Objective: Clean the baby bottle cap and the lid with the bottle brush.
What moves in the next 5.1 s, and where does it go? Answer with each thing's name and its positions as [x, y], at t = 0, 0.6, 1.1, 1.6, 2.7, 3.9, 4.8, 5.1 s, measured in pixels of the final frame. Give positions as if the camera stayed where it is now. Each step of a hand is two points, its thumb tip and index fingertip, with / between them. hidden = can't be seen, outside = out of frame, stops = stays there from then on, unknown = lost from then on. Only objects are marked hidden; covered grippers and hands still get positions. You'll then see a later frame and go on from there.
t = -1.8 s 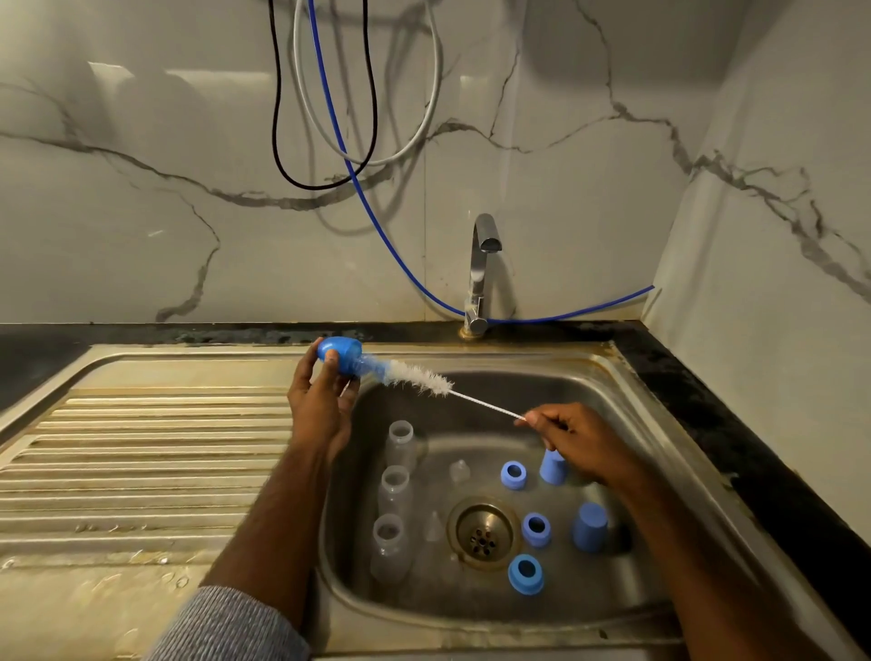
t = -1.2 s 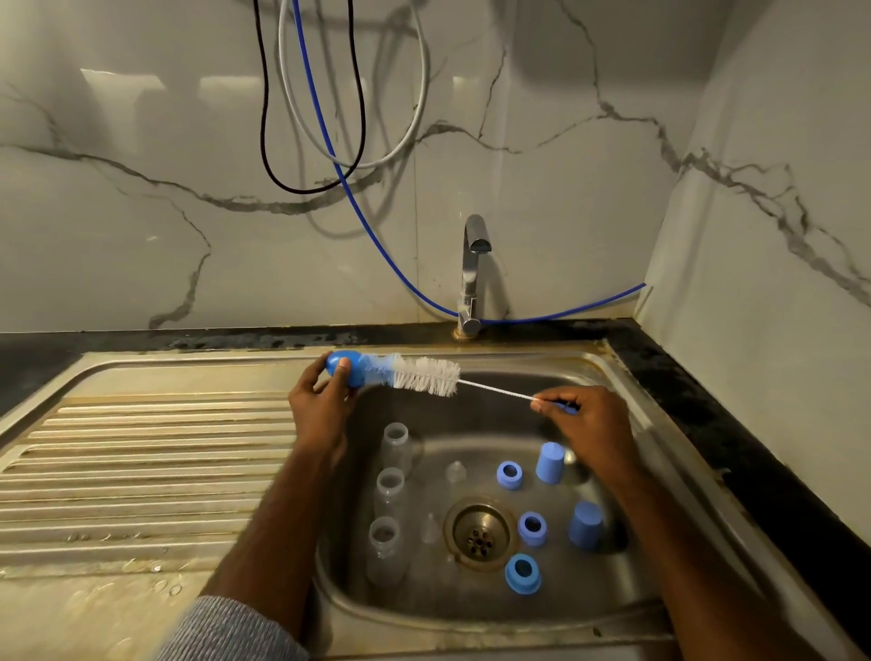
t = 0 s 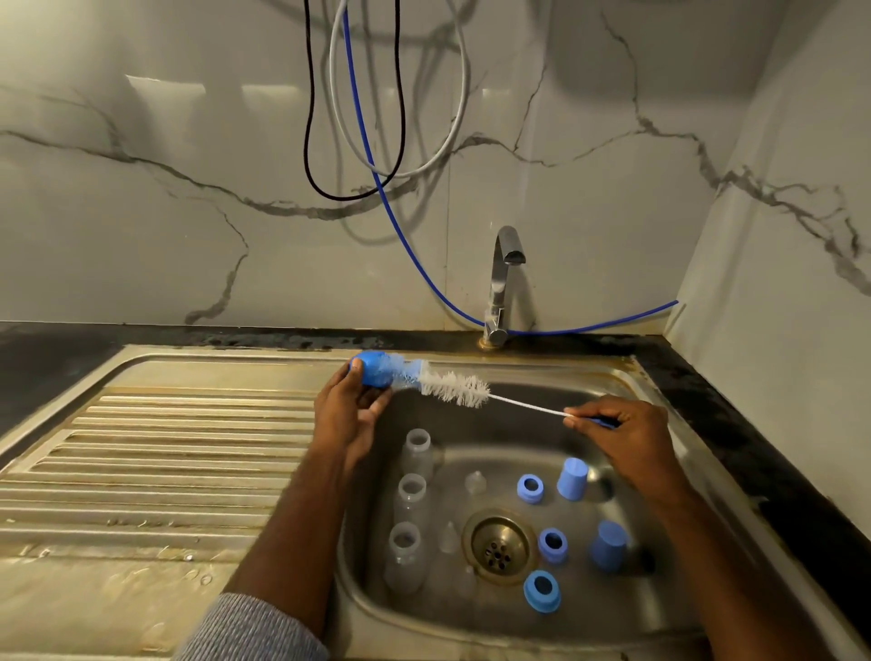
blue and white bottle brush: [479, 394] [493, 377] [487, 382] [465, 403] [486, 364] [465, 378] [474, 376] [465, 369]
blue domed bottle cap: [373, 368] [350, 367] [379, 359] [364, 356] [368, 365] [426, 381] [422, 377] [436, 383]
left hand: [359, 368]/[367, 364] [342, 368]/[345, 362] [378, 365]/[370, 348] [363, 363]/[352, 340] [367, 370]/[354, 357] [426, 382]/[420, 372] [405, 371]/[428, 366] [452, 387]/[440, 368]
right hand: [568, 426]/[567, 412] [575, 419]/[579, 409] [569, 419]/[569, 432] [551, 435]/[550, 441] [557, 425]/[542, 436] [539, 432]/[534, 446] [544, 438]/[537, 452] [531, 435]/[523, 446]

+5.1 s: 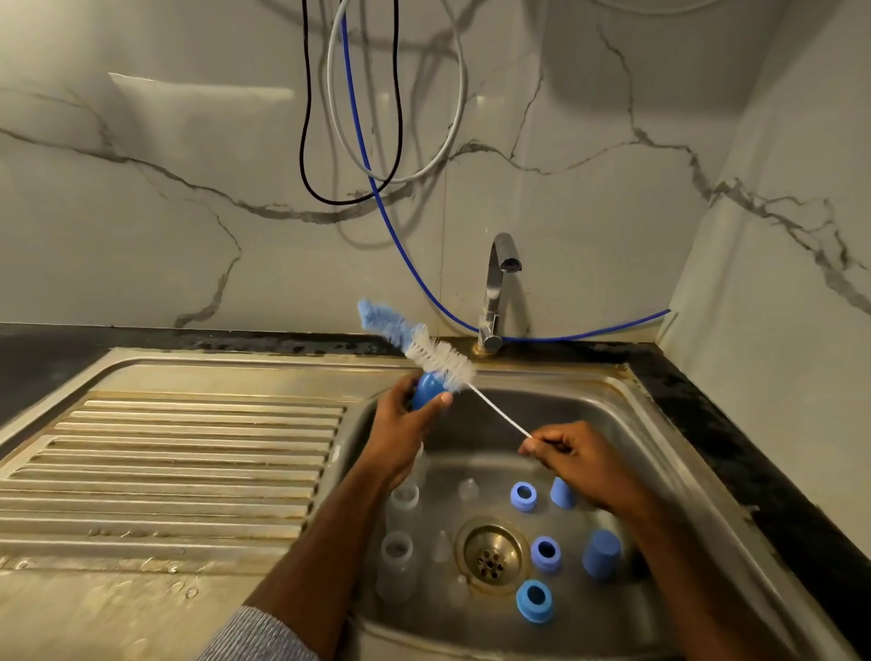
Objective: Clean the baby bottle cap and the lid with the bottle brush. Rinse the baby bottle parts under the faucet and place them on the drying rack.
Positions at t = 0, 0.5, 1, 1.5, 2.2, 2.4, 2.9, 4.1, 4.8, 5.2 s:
blue and white bottle brush: [460, 376] [470, 381] [461, 377] [461, 362] [481, 378] [522, 388] [526, 388] [420, 341] [425, 340] [429, 340]
blue domed bottle cap: [430, 390] [412, 388] [436, 396] [426, 376] [511, 451] [582, 528] [609, 608] [593, 614] stops
left hand: [446, 394]/[435, 375] [431, 397]/[408, 366] [450, 402]/[435, 372] [405, 377]/[435, 370] [507, 461]/[506, 435] [572, 545]/[581, 506] [588, 607]/[603, 577] [409, 389]/[412, 388] [423, 394]/[425, 392] [426, 397]/[428, 395]
right hand: [526, 443]/[517, 454] [544, 435]/[537, 441] [530, 435]/[523, 446] [525, 434]/[517, 442] [557, 437]/[547, 444] [596, 451]/[589, 458] [596, 450]/[596, 458] [488, 363]/[492, 355] [496, 354]/[504, 342] [494, 327]/[495, 337]

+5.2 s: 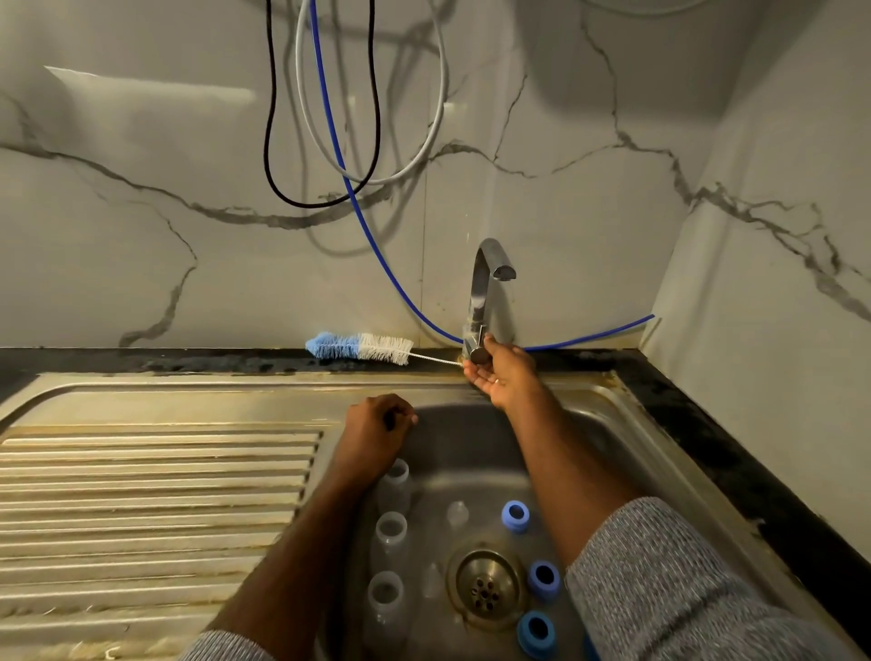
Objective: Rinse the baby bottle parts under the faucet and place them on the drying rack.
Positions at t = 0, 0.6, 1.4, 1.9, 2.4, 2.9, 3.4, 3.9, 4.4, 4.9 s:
clear baby bottle: [395, 485] [395, 485] [393, 488] [471, 432] [490, 445] [485, 445] [472, 435] [471, 466] [467, 441] [472, 450]
left hand: [411, 416]/[414, 414] [408, 416]/[409, 412] [407, 416]/[410, 414] [453, 451]/[451, 428] [475, 466]/[463, 442] [459, 476]/[449, 454] [445, 464]/[443, 452] [437, 461]/[441, 448] [447, 466]/[442, 448] [451, 468]/[442, 445]
right hand: [481, 338]/[481, 347] [473, 339]/[473, 352] [401, 498]/[386, 468] [487, 429]/[484, 432] [501, 411]/[495, 427] [469, 461]/[476, 421] [462, 453]/[473, 413] [457, 454]/[469, 421] [455, 448]/[469, 414] [455, 447]/[473, 417]

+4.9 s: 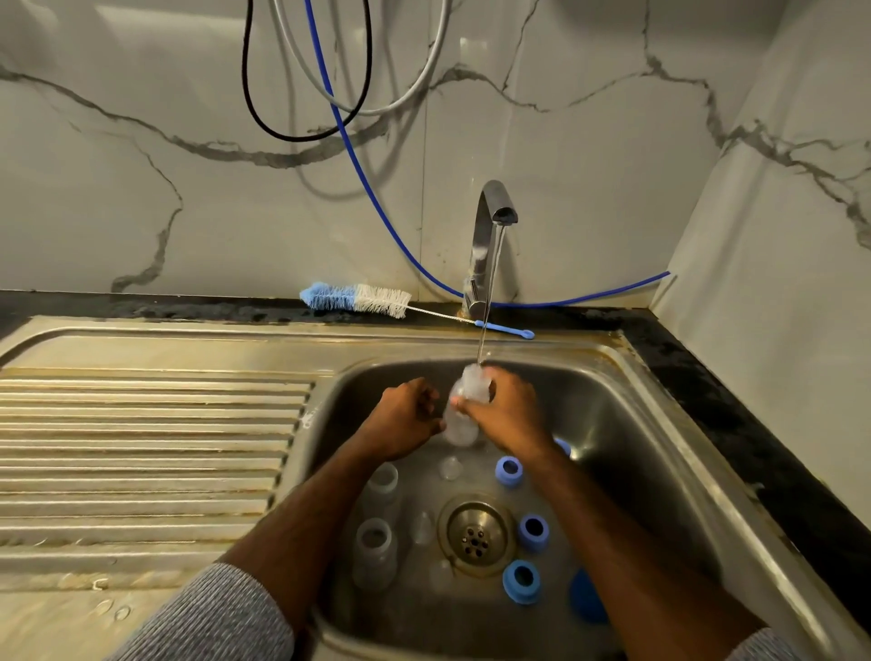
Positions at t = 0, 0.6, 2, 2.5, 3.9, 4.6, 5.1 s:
clear baby bottle: [467, 406] [470, 390] [470, 413] [462, 409] [457, 400] [443, 387] [422, 416]
left hand: [444, 423]/[436, 400] [446, 427]/[439, 401] [451, 402]/[454, 393] [440, 385]/[439, 406] [457, 405]/[444, 382] [430, 383]/[440, 407] [345, 390]/[346, 402]
right hand: [449, 402]/[470, 373] [453, 396]/[470, 366] [497, 423]/[492, 442] [489, 381]/[481, 401] [484, 392]/[487, 376] [438, 410]/[446, 384] [410, 426]/[426, 385]

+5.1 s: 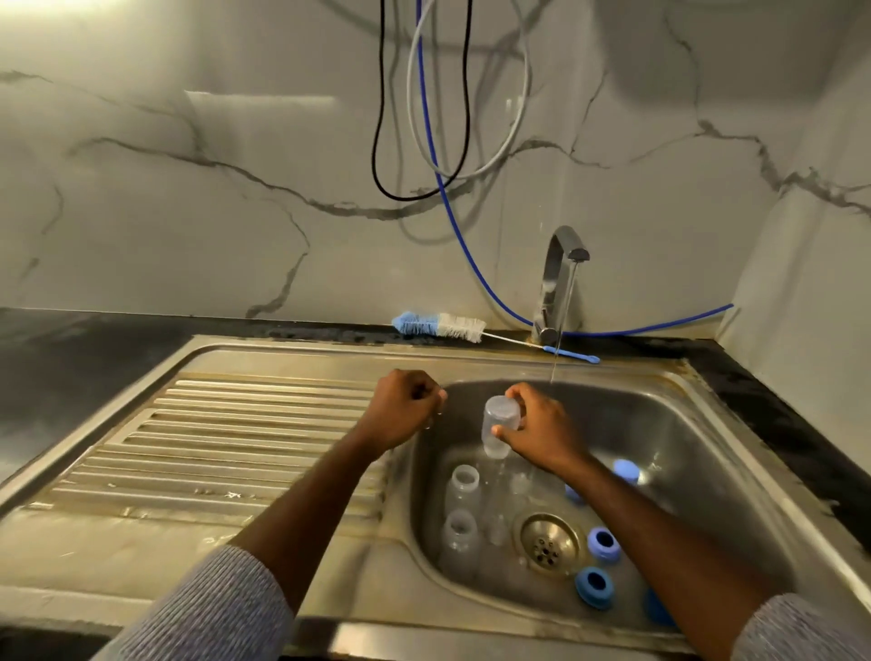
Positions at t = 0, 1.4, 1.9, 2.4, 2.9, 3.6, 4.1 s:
clear baby bottle: [499, 425] [238, 340] stops
left hand: [441, 395]/[441, 406] [183, 376]/[181, 377] [207, 376]/[204, 376] [317, 365]/[315, 373] [528, 335]/[527, 329] [541, 318]/[543, 317] [533, 337]/[533, 334]
right hand: [491, 432]/[503, 398] [219, 341]/[236, 312] [223, 350]/[250, 307] [347, 376]/[354, 359] [554, 427]/[550, 429] stops

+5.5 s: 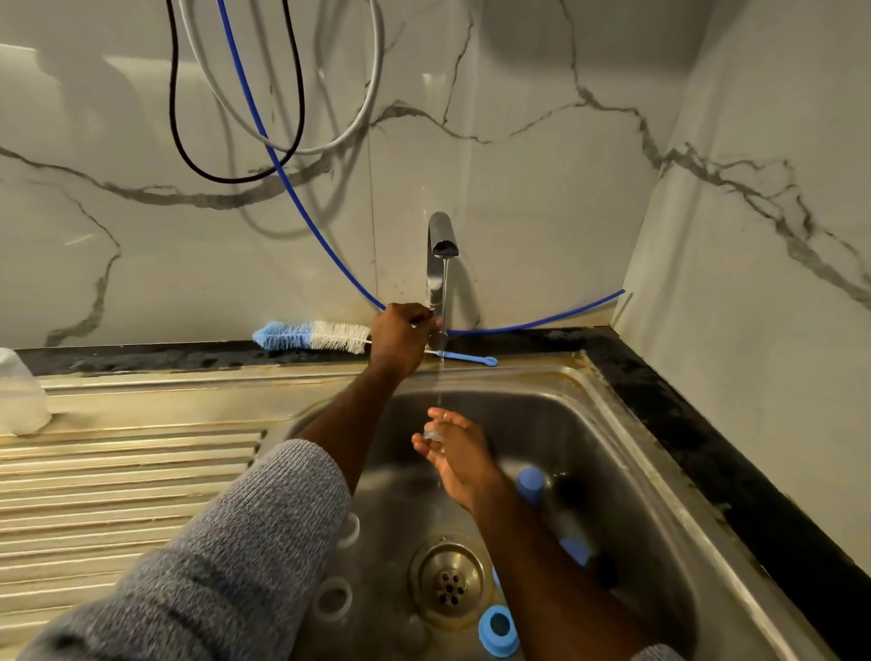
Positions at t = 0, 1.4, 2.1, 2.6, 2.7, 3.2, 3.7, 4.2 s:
clear bottle nipple: [433, 436] [429, 419] [430, 423] [431, 418] [427, 419] [429, 422] [424, 414] [420, 413]
left hand: [438, 318]/[436, 324] [421, 423]/[425, 411] [431, 435]/[424, 402] [438, 434]/[429, 407] [435, 428]/[427, 407] [436, 429]/[437, 417] [429, 419]/[436, 421] [423, 415]/[433, 420]
right hand: [436, 422]/[426, 416] [428, 419]/[430, 418] [432, 421]/[436, 414] [429, 415]/[437, 417] [428, 410]/[425, 408] [425, 407]/[429, 404] [421, 412]/[421, 403] [427, 405]/[418, 400]

